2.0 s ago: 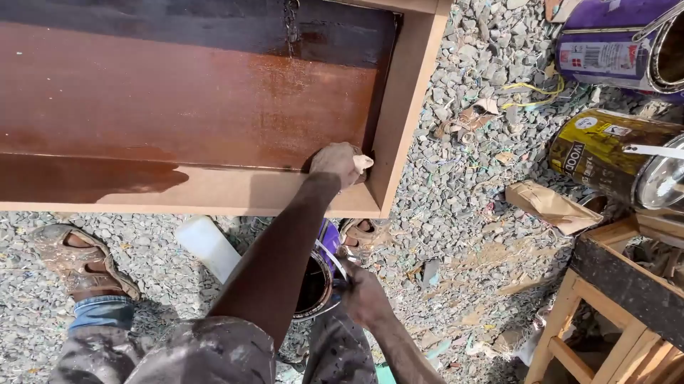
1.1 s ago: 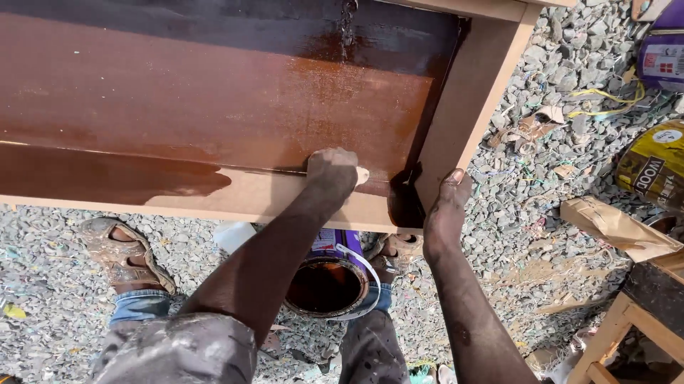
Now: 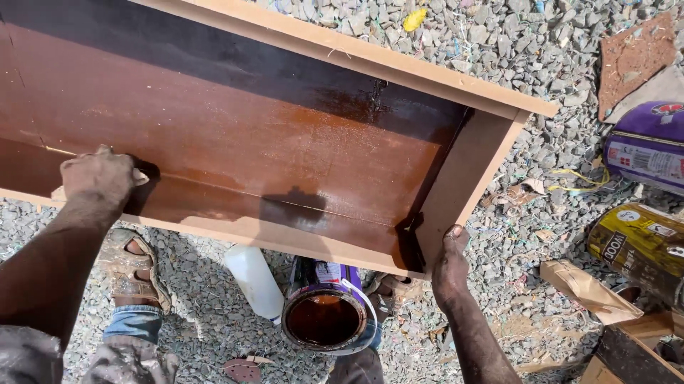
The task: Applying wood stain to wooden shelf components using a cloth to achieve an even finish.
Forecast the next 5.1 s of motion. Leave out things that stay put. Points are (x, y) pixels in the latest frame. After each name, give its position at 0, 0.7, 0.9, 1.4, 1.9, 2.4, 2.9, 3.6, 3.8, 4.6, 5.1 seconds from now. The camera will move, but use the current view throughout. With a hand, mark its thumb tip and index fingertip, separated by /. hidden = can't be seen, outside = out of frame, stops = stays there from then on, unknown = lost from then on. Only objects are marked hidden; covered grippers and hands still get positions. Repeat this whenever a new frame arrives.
stained beige cloth: (138, 177) (427, 235) (340, 238) (349, 204) (122, 179) (277, 199) outside (320, 323) (340, 302) (436, 181) (466, 142)
left hand: (135, 179)/(119, 180) (432, 255)/(425, 249) (329, 242)/(322, 238) (338, 222)/(329, 217) (105, 181)/(101, 181) (303, 203)/(306, 200) outside (318, 352)/(310, 338) (331, 316)/(332, 318) (445, 185)/(434, 186) (471, 145)/(460, 151)
right hand: (443, 239)/(447, 248) (440, 219)/(427, 225) (449, 229)/(457, 224) (453, 233)/(463, 226) (463, 226)/(470, 230) (469, 229)/(472, 238) (464, 237)/(464, 239) (375, 317)/(381, 315) (403, 303)/(408, 302) unknown

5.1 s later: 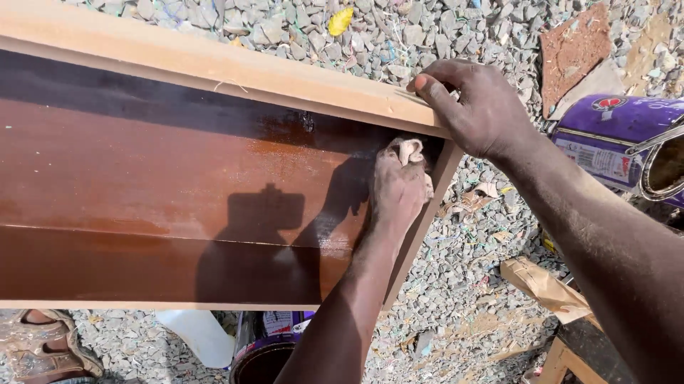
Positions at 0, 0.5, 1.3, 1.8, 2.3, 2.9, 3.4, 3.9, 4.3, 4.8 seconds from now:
stained beige cloth: (413, 156) (417, 155) (423, 169) (407, 191) (417, 177) outside (300, 349) (366, 265) (372, 264) (391, 191)
left hand: (418, 160)/(408, 166) (420, 162)/(417, 168) (396, 180)/(408, 175) (423, 213)/(416, 186) (423, 215)/(413, 214) outside/(277, 367) (289, 353)/(303, 351) (366, 265)/(357, 270) (366, 266)/(360, 256) (383, 207)/(380, 200)
right hand: (419, 75)/(416, 83) (420, 70)/(417, 85) (421, 81)/(418, 90) (427, 74)/(422, 84) (427, 82)/(421, 92) (469, 150)/(514, 110) (449, 266)/(436, 253) (445, 212)/(426, 195) (445, 209)/(427, 193) (441, 209)/(419, 196)

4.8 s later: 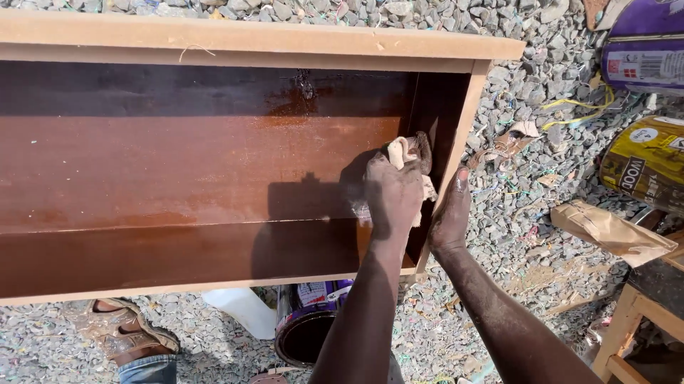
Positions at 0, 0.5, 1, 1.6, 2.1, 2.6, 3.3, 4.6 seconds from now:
stained beige cloth: (410, 159) (412, 146) (417, 145) (357, 214) (401, 246) (466, 101) (453, 214) (345, 325)
left hand: (404, 177)/(401, 171) (417, 173)/(407, 179) (409, 151)/(415, 153) (370, 223)/(370, 218) (388, 251)/(391, 237) (435, 148)/(478, 100) (418, 214)/(455, 178) (348, 323)/(347, 318)
right hand: (463, 170)/(439, 160) (463, 168)/(437, 154) (469, 162)/(435, 158) (465, 165)/(430, 163) (469, 171)/(435, 163) (473, 220)/(429, 204) (503, 226)/(452, 215) (383, 320)/(378, 315)

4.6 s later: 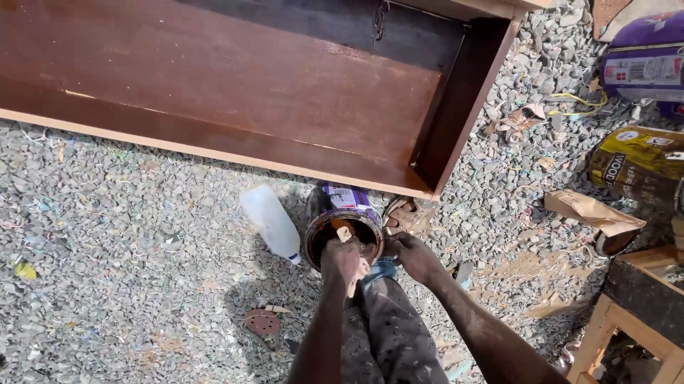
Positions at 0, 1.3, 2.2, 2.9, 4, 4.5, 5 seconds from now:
stained beige cloth: (353, 256) (521, 66) (434, 209) (385, 190) (349, 178) (425, 154) (451, 167)
left hand: (356, 253)/(355, 252) (510, 61)/(513, 32) (442, 228)/(419, 190) (391, 194)/(370, 178) (347, 189)/(333, 176) (396, 157)/(399, 161) (423, 175)/(425, 182)
right hand: (392, 244)/(386, 244) (552, 72)/(538, 66) (498, 124)/(497, 127) (429, 122)/(427, 134) (427, 127)/(413, 140) (482, 106)/(461, 114) (489, 149)/(471, 153)

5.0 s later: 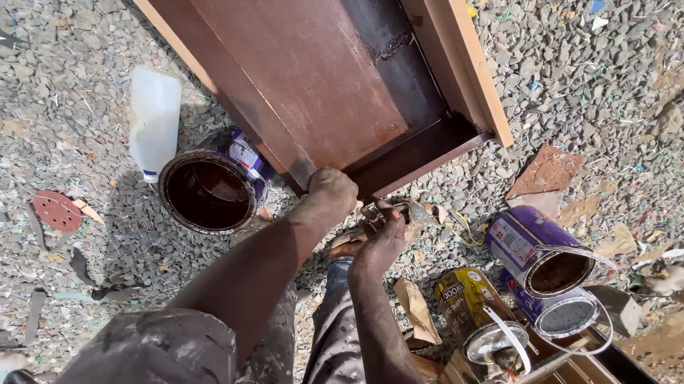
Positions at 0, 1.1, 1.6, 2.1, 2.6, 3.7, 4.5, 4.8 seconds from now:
stained beige cloth: (356, 204) (244, 115) (205, 210) (240, 189) (126, 210) outside outside (234, 116)
left hand: (331, 193)/(328, 199) (231, 140)/(225, 123) (217, 209)/(211, 199) (234, 184)/(233, 185) (127, 198)/(158, 196) outside outside (220, 121)/(234, 82)
right hand: (393, 212)/(378, 204) (328, 160)/(312, 163) (286, 194)/(281, 194) (292, 197)/(283, 201) (323, 143)/(303, 155) outside outside/(253, 9) outside

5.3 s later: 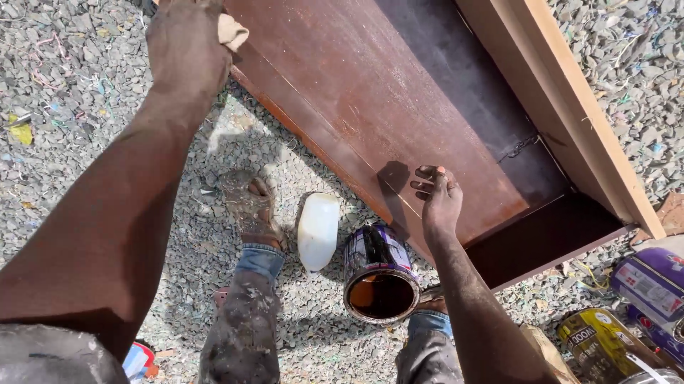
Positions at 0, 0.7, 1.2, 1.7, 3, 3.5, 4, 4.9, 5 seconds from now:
stained beige cloth: (231, 32) (354, 179) (330, 177) outside outside outside (206, 42) (401, 209) (435, 272)
left hand: (220, 59)/(216, 27) (337, 174)/(344, 163) (324, 175)/(322, 153) (134, 18)/outside outside outside (194, 50)/(188, 17) (404, 210)/(385, 207) (433, 272)/(426, 263)
right hand: (444, 169)/(421, 172) (470, 170)/(447, 174) (402, 151)/(382, 157) (328, 75)/(315, 91) outside/(218, 20) outside/(213, 21) outside/(227, 9) (417, 88)/(392, 94) (447, 110)/(421, 115)

